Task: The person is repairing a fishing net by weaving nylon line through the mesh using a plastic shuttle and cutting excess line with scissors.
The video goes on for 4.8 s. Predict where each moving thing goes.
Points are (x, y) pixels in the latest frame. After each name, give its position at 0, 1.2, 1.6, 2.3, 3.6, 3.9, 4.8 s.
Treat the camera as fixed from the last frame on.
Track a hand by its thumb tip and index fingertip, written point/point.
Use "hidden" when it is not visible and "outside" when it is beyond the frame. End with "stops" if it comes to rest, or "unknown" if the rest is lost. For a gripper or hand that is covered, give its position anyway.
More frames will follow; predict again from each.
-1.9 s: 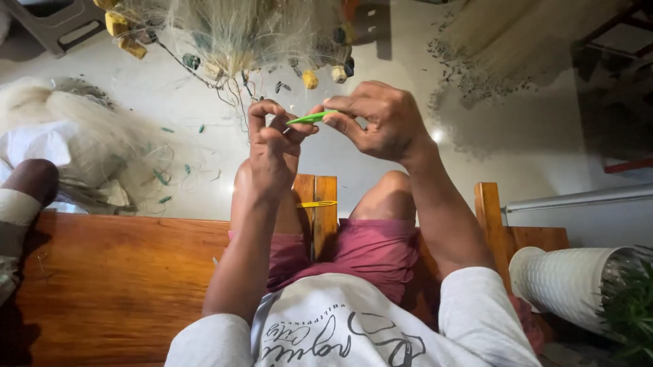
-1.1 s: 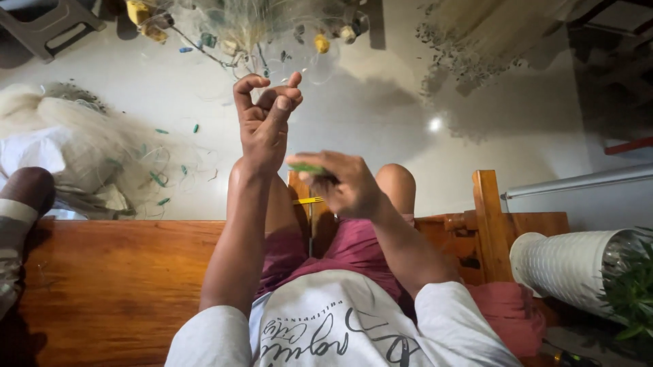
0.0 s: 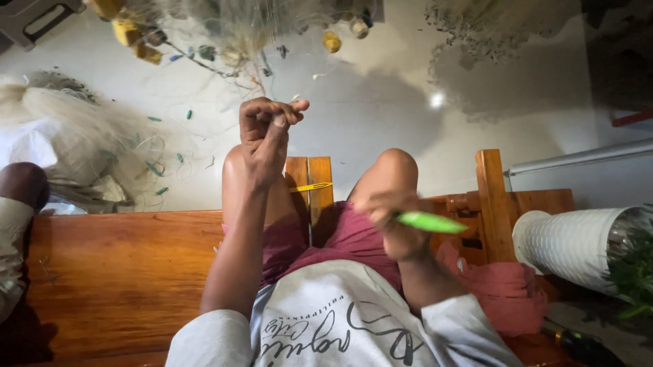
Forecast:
green plastic netting shuttle: (426, 221) (303, 35) (388, 6) (390, 205) (316, 236) (367, 31) (324, 290)
nylon fishing net with floats: (245, 25) outside outside (256, 2) outside outside (216, 2)
left hand: (279, 114)/(272, 111) (290, 49)/(295, 51) (318, 25)/(332, 33) (305, 57)/(330, 63) (292, 98)/(255, 80) (301, 98)/(263, 78) (296, 93)/(266, 77)
right hand: (354, 226)/(344, 215) (319, 39)/outside (387, 23)/(382, 4) (378, 204)/(370, 194) (328, 229)/(317, 181) (335, 41)/(347, 15) (308, 289)/(289, 284)

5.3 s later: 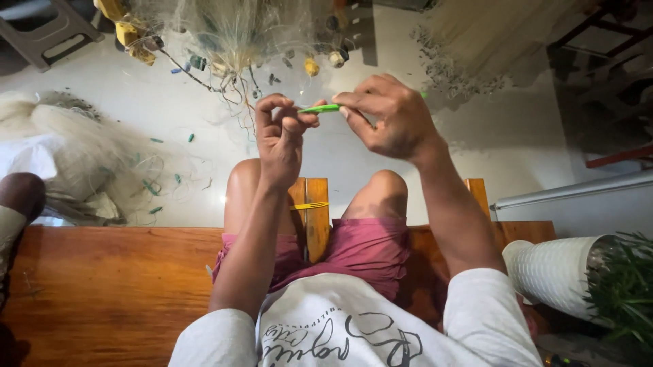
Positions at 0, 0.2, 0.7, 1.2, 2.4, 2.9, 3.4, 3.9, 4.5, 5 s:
green plastic netting shuttle: (347, 105) (331, 99) (335, 112) (331, 193) (349, 203) (385, 89) (318, 78) (408, 77) (472, 132) (390, 174)
nylon fishing net with floats: (233, 31) (225, 28) (241, 36) (279, 45) (244, 48) (202, 35) (218, 20) (267, 32) (291, 41) (275, 42)
left hand: (288, 121)/(286, 103) (285, 117)/(293, 102) (286, 105)/(288, 95) (297, 111)/(287, 102) (308, 126)/(302, 112) (297, 108)/(303, 113) (318, 86)/(336, 85) (354, 80)/(364, 88) (340, 92)/(352, 97) (332, 82)/(337, 75)
right hand: (346, 110)/(338, 102) (334, 107)/(326, 78) (328, 124)/(330, 118) (333, 199)/(316, 184) (330, 208)/(320, 187) (355, 98)/(358, 81) (321, 87)/(317, 54) (407, 83)/(408, 71) (447, 150)/(450, 125) (370, 170)/(361, 166)

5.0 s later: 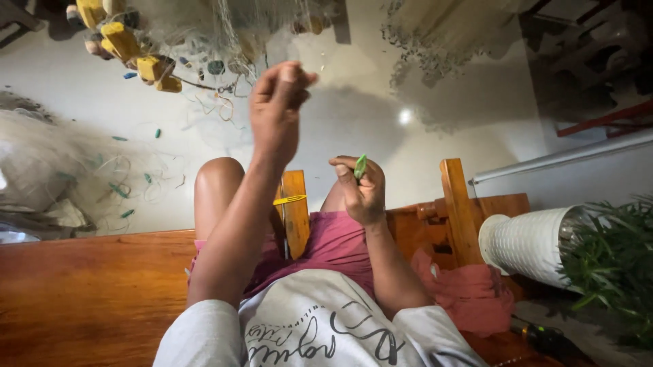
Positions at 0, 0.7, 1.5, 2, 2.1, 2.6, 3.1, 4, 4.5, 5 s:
green plastic netting shuttle: (360, 168) (304, 199) (309, 188) (497, 207) (498, 195) (476, 133) (484, 110) (265, 96) (270, 337) (308, 116)
nylon fishing net with floats: (219, 31) (166, 30) (170, 29) (177, 30) (173, 34) (152, 41) (152, 44) (228, 34) (230, 39) (192, 47)
left hand: (289, 73)/(295, 64) (232, 122)/(215, 114) (296, 132)/(259, 113) (270, 118)/(233, 111) (274, 118)/(240, 112) (261, 120)/(230, 114) (243, 120)/(208, 119) (279, 141)/(234, 120) (254, 118)/(217, 108) (236, 154)/(207, 125)
right hand: (339, 165)/(330, 162) (278, 212)/(264, 196) (300, 208)/(275, 189) (500, 212)/(494, 164) (518, 215)/(518, 158) (507, 146)/(513, 109) (515, 121)/(523, 80) (249, 132)/(216, 91) (254, 366)/outside (276, 119)/(272, 105)

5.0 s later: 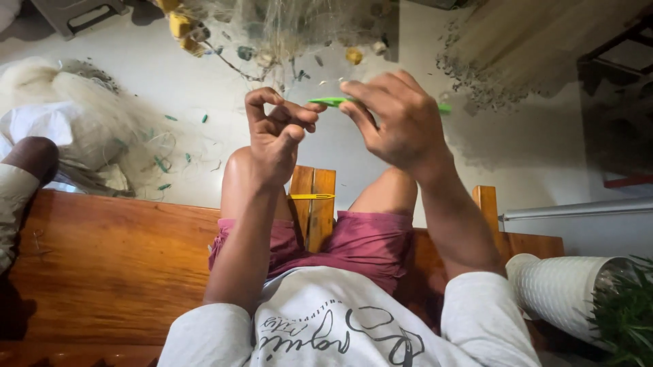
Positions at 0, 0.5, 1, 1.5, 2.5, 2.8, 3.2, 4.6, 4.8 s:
green plastic netting shuttle: (372, 104) (366, 114) (335, 145) (353, 192) (353, 201) (425, 116) (397, 86) (420, 200) (420, 204)
nylon fishing net with floats: (281, 29) (248, 20) (261, 26) (287, 31) (273, 43) (263, 39) (268, 26) (339, 38) (332, 42)
left hand: (298, 131)/(275, 102) (288, 114)/(294, 105) (310, 109)/(294, 101) (315, 110)/(300, 102) (346, 136)/(328, 115) (328, 116)/(336, 119) (339, 95)/(349, 100) (382, 70)/(390, 66) (356, 89)/(357, 87)
right hand: (342, 103)/(341, 89) (343, 118)/(334, 104) (323, 153)/(314, 144) (334, 193)/(324, 176) (342, 228)/(330, 175) (391, 123)/(395, 113) (381, 87)/(384, 68) (422, 201)/(418, 195) (424, 205)/(418, 199)

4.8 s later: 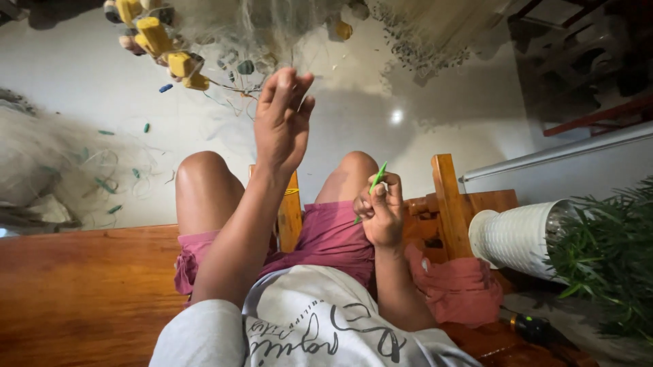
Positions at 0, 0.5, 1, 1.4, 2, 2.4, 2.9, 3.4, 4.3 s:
green plastic netting shuttle: (373, 188) (326, 209) (297, 261) (335, 55) (256, 82) (258, 288) (317, 106) (281, 120) (261, 120)
nylon fishing net with floats: (250, 31) (208, 39) (158, 23) (145, 15) (153, 1) (174, 7) (144, 13) (123, 3) (189, 4)
left hand: (287, 79)/(288, 76) (207, 133)/(209, 125) (271, 124)/(233, 110) (256, 109)/(215, 96) (262, 121)/(232, 103) (272, 129)/(241, 113) (238, 156)/(223, 125) (221, 115)/(225, 101) (215, 96)/(220, 90)
right hand: (377, 188)/(371, 183) (332, 216)/(325, 209) (297, 267)/(285, 260) (296, 64)/(290, 53) (239, 107)/(226, 105) (239, 313)/(241, 321) (290, 116)/(281, 109) (271, 120)/(259, 110) (250, 131)/(236, 114)

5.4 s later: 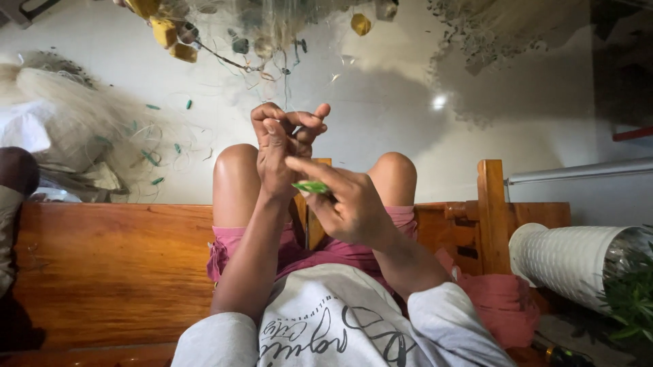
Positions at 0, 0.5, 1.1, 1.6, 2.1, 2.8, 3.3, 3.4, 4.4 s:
green plastic netting shuttle: (312, 188) (345, 208) (386, 171) (370, 148) (327, 102) (580, 154) (371, 209) (373, 201) (325, 252)
nylon fishing net with floats: (265, 24) (248, 34) (245, 34) (231, 36) (231, 13) (222, 13) (218, 25) (217, 23) (253, 20)
left hand: (266, 123)/(276, 115) (261, 131)/(267, 126) (290, 131)/(279, 134) (286, 127)/(288, 122) (292, 106)/(297, 103) (295, 85)/(302, 86) (297, 84)/(314, 97) (290, 82)/(310, 84) (288, 137)/(262, 127)
right hand: (305, 189)/(288, 156) (329, 209)/(315, 191) (352, 158)/(336, 156) (348, 158)/(357, 155) (331, 102)/(326, 75) (598, 180)/(630, 142) (375, 210)/(368, 203) (376, 203)/(367, 197) (322, 260)/(314, 248)

